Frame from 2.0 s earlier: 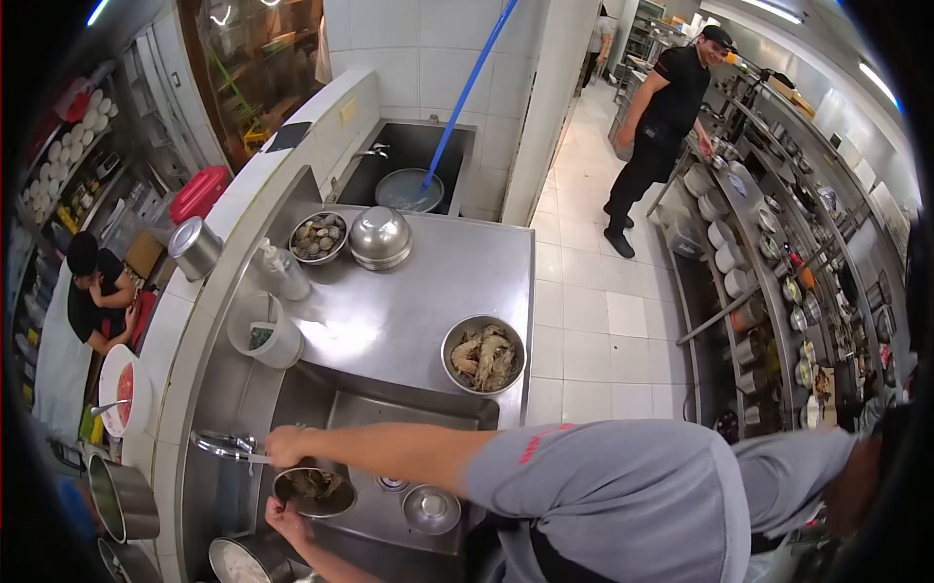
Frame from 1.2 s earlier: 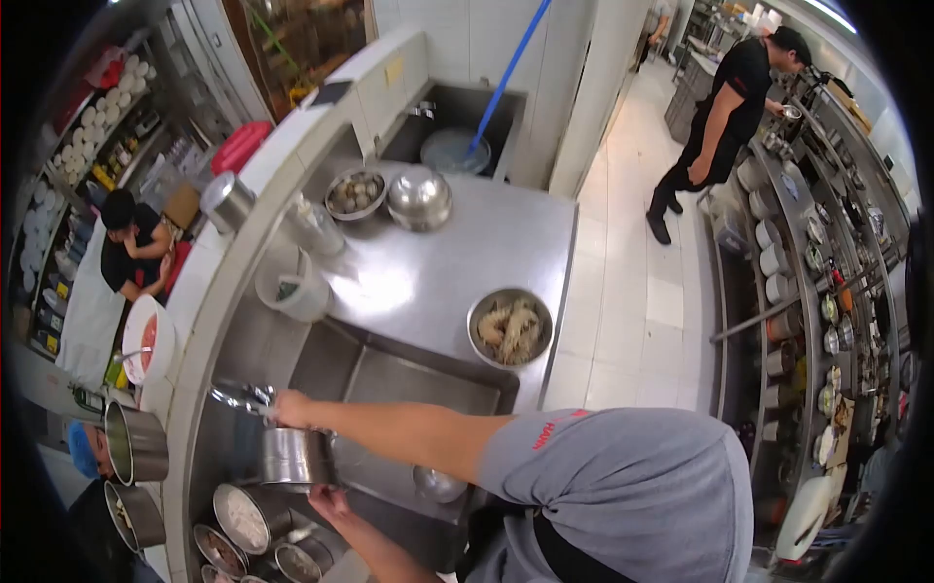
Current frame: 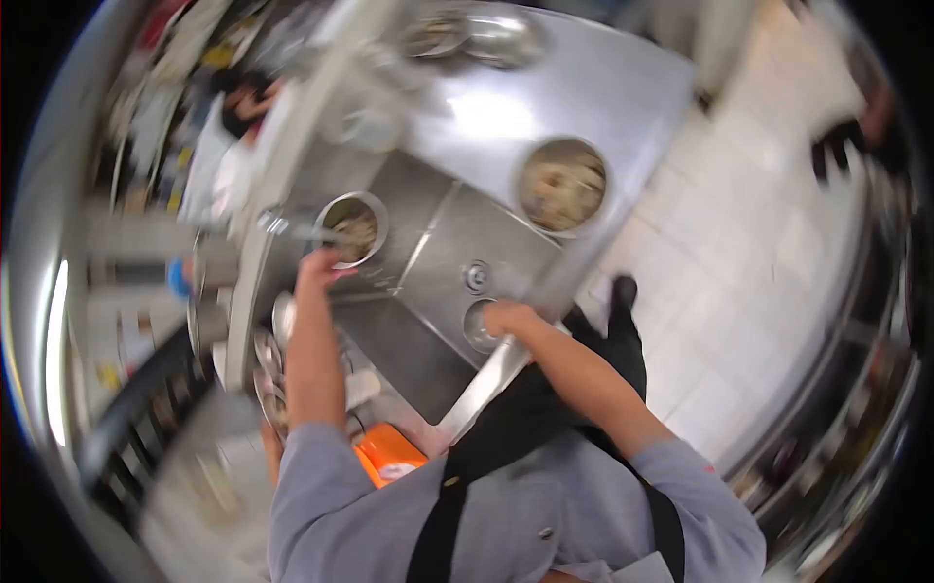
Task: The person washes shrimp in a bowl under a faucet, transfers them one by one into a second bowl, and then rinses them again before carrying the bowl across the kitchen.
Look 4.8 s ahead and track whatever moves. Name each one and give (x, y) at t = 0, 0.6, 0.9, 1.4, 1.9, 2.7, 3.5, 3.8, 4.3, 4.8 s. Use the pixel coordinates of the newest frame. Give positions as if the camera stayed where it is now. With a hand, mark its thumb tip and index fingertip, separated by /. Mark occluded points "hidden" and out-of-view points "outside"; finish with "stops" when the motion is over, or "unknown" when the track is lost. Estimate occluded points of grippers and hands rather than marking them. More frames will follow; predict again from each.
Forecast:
deep steel pot: (352, 230) (376, 237) (396, 231) (428, 239) (444, 237) (444, 227) stops
wide steel shrimp bowl: (562, 187) (562, 187) (562, 187) (562, 187) (553, 184) (365, 264) (386, 243) (368, 266) (382, 243) (380, 249)
left hand: (335, 250)/(334, 244) (366, 253)/(363, 250) (380, 223)/(375, 223) (415, 249)/(417, 241) (444, 247)/(441, 247) (351, 277)/(358, 272) (346, 248)/(346, 238) (359, 297)/(350, 300) (348, 243)/(345, 243) (382, 244)/(369, 242)
right hand: (493, 326)/(492, 322) (403, 229)/(413, 225) (418, 229)/(423, 226) (452, 263)/(463, 251) (589, 198)/(600, 184) (333, 250)/(329, 244) (377, 214)/(370, 223) (346, 235)/(349, 248) (393, 218)/(391, 216) (395, 245)/(389, 240)

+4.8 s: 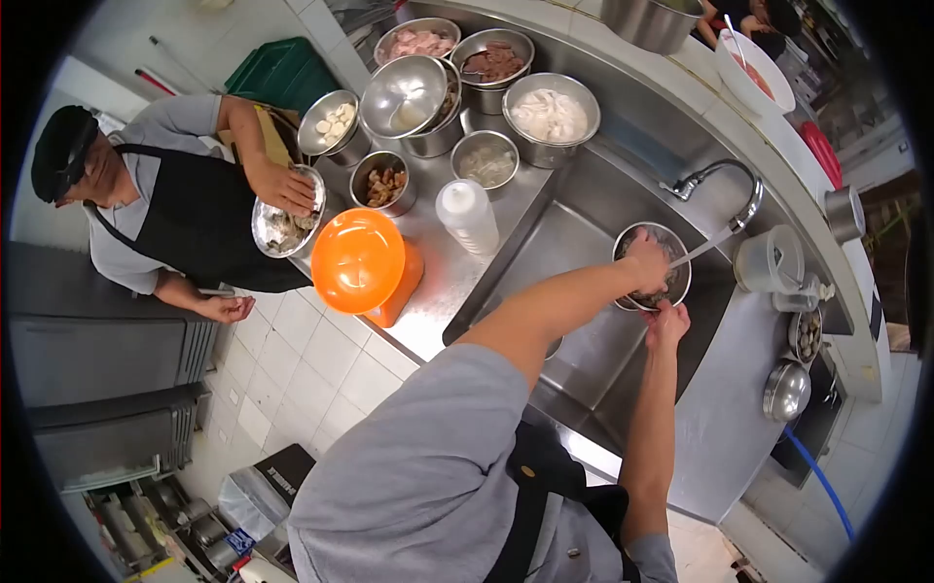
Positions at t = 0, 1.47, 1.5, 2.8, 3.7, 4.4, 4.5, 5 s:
wide steel shrimp bowl: (651, 267) (670, 271) (669, 274) (657, 240) (742, 278) (731, 410) stops
left hand: (663, 284)/(660, 254) (654, 279)/(686, 252) (654, 278)/(685, 252) (686, 233)/(693, 224) (743, 283)/(735, 252) (666, 253)/(661, 247) (671, 254)/(669, 246) (626, 294)/(627, 267)
right hand: (659, 298)/(663, 289) (674, 298)/(677, 295) (674, 300)/(678, 296) (656, 273)/(662, 266) (743, 311)/(744, 319) (699, 456)/(696, 453) (670, 467)/(673, 469) (653, 466)/(664, 466)

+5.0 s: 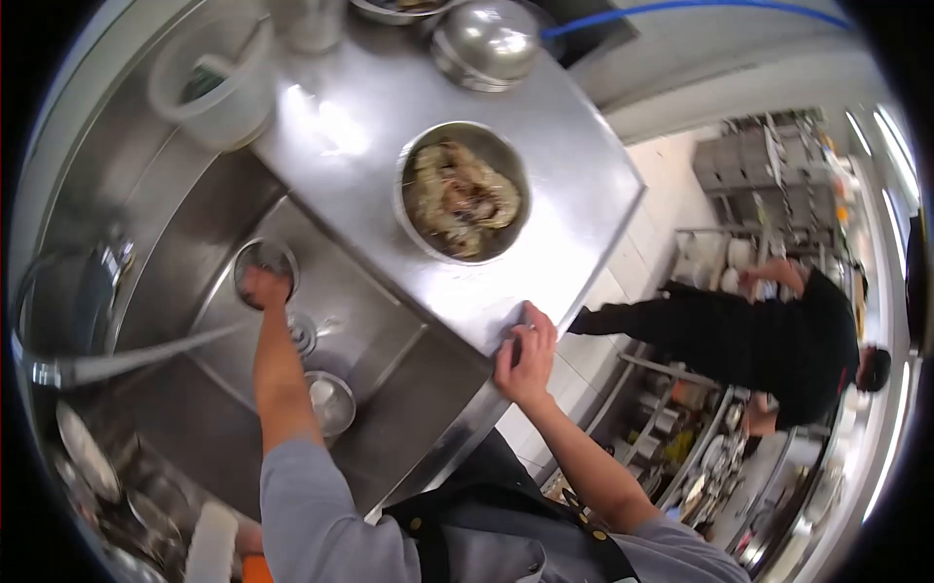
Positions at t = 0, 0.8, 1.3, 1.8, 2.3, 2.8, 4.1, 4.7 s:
deep steel pot: (266, 271) (269, 277) (315, 344) (329, 352) stops
left hand: (285, 268)/(254, 262) (271, 299)/(253, 304) (314, 338)/(303, 323) (326, 341)/(306, 324) (322, 339)/(312, 329) (327, 344)/(320, 344) (347, 348)/(329, 331) (344, 339)/(330, 332)
right hand: (512, 339)/(518, 326) (509, 338)/(510, 326) (513, 341)/(513, 328) (516, 347)/(527, 334) (517, 350)/(530, 337) (514, 339)/(518, 323) (516, 337)/(521, 324) (527, 319)/(535, 301)

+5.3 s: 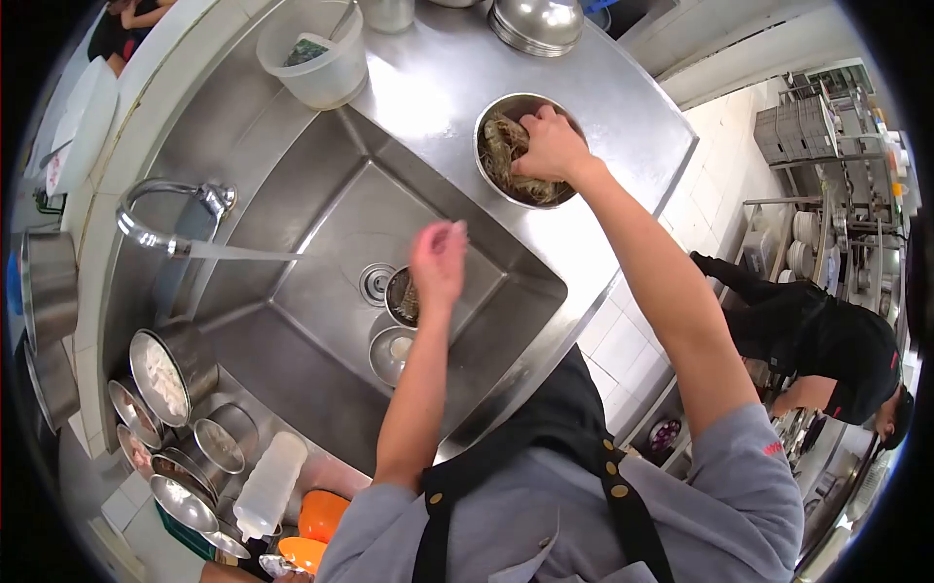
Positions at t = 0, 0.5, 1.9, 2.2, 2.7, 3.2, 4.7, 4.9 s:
wide steel shrimp bowl: (528, 150) (508, 171) (506, 204) (507, 205) (499, 195) (494, 196) (496, 172) (496, 172)
long raw shrimp: hidden (503, 164) (597, 257) stops
plump raw shrimp: hidden hidden hidden hidden (510, 179) (529, 164) (577, 212) (577, 212)
left hand: (458, 225)/(453, 221) (488, 210)/(483, 222) (484, 257)/(483, 262) (470, 249)/(468, 254) (483, 240)/(479, 252) (476, 239)/(474, 250) (434, 294)/(408, 273) (430, 290)/(411, 272)
right hand: (518, 159)/(529, 125) (502, 181)/(516, 153) (497, 212)/(515, 190) (492, 216)/(510, 187) (519, 197)/(526, 161) (546, 164)/(548, 153) (615, 316)/(627, 290) (560, 320)/(566, 299)

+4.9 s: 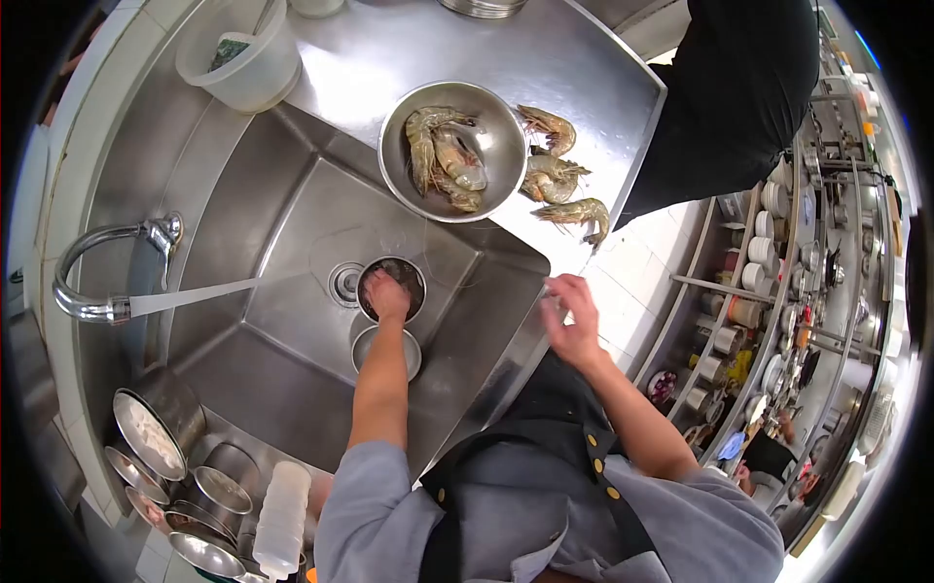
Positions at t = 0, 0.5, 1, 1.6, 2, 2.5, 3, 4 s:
curled raw shrimp: (550, 128) (550, 128) (550, 128) (543, 127) (534, 125) (564, 126) (571, 135) (460, 106)
plump raw shrimp: (552, 178) (552, 178) (552, 178) (552, 178) (552, 178) (555, 175) (564, 154) (430, 152)
handful of raw shrimp: hidden hidden (389, 296) (449, 153) (392, 237) (387, 262) (375, 272) hidden
left hand: (402, 282)/(380, 267) (407, 280)/(386, 265) (382, 292)/(381, 272) (471, 138)/(469, 115) (397, 194)/(398, 154) (374, 279)/(358, 226) (383, 295)/(365, 253) (413, 291)/(374, 279)
right hand: (547, 299)/(551, 277) (515, 300)/(518, 279) (479, 320)/(475, 297) (548, 154)/(560, 108) (542, 167)/(540, 99) (558, 157)/(561, 101) (577, 153)/(575, 117) (582, 212)/(583, 180)

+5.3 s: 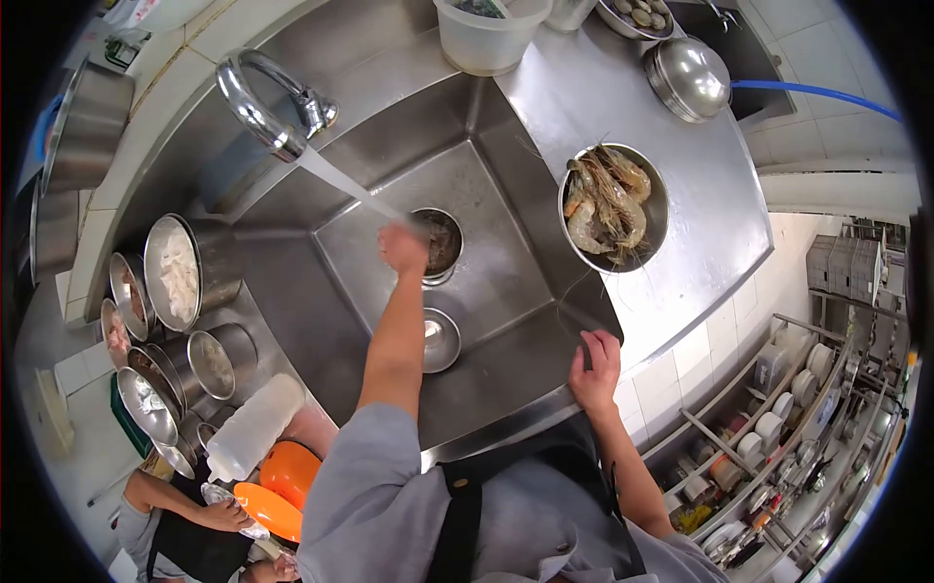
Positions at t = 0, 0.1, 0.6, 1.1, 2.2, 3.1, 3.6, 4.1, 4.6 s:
deep steel pot: (433, 240) (426, 238) (458, 290) (439, 372) (411, 287) (377, 197) (355, 237) (355, 259) (391, 169)
left hand: (420, 235)/(396, 215) (405, 234)/(385, 224) (424, 303)/(429, 303) (385, 373)/(388, 393) (381, 285)/(379, 276) (378, 221)/(389, 234) (370, 251)/(373, 259) (335, 263)/(310, 264) (396, 150)/(377, 141)
right hand: (584, 346)/(586, 330) (585, 344)/(586, 327) (513, 309)/(506, 300) (503, 279)/(485, 275) (509, 286)/(518, 257) (365, 204)/(347, 154) (368, 206)/(348, 191) (424, 189)/(437, 189) (415, 222)/(416, 192)

